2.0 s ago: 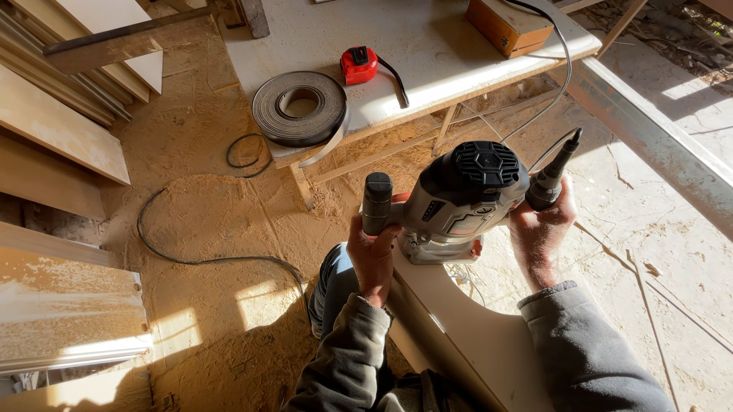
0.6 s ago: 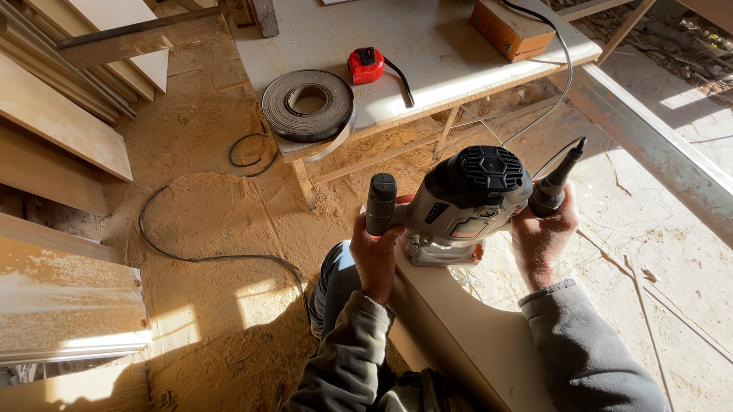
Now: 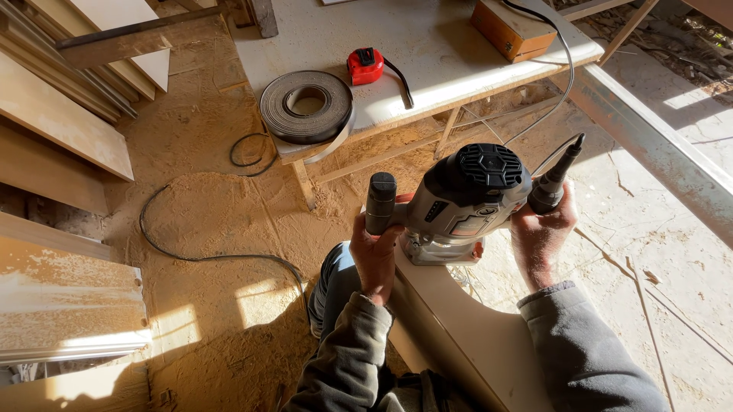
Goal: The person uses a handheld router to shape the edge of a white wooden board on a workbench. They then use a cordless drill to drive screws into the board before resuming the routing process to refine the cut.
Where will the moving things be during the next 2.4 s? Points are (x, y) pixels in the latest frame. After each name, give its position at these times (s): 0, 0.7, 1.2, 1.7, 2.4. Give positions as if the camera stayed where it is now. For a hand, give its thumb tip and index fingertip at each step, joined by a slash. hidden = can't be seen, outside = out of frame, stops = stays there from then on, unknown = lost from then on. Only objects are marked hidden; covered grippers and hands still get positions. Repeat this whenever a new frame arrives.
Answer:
right hand: (518, 189)/(534, 180) (518, 186)/(532, 179) (518, 186)/(531, 180) (517, 191)/(531, 185) (523, 206)/(536, 193)

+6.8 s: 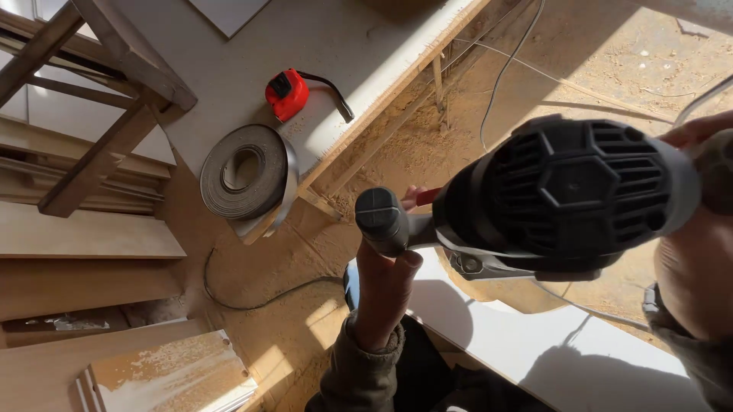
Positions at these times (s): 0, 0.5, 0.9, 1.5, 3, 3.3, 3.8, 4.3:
gray and black handheld router: (550, 204) (442, 222) (440, 220) stops
left hand: (421, 255)/(412, 202) (372, 252)/(362, 228) (367, 246)/(374, 229) (361, 245)/(360, 232) (365, 249)/(365, 245) stops
right hand: (600, 167)/(646, 153) (515, 190)/(535, 177) (515, 191)/(533, 172) (506, 178)/(526, 166) (514, 183)/(525, 176) (512, 186)/(525, 177) (514, 179)/(528, 164) (511, 180)/(524, 166)

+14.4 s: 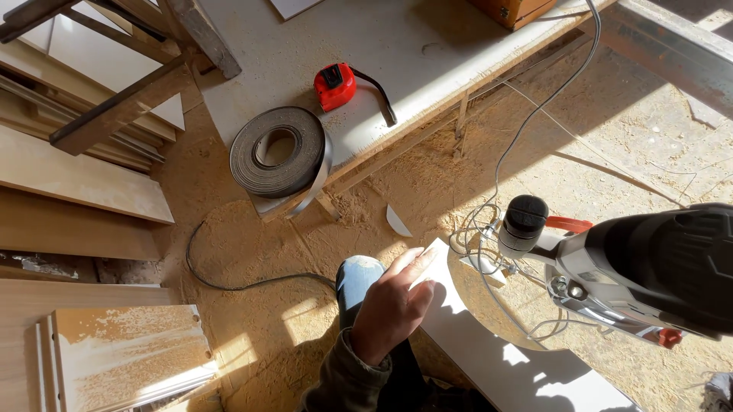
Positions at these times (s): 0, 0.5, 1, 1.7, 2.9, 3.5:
gray and black handheld router: hidden hidden (576, 272) (590, 278) (587, 279) (608, 277)
left hand: (430, 283)/(426, 259) (428, 286)/(426, 274) (430, 281)/(434, 270) (453, 261)/(433, 254) (422, 217)/(423, 218) (462, 229)/(455, 236)

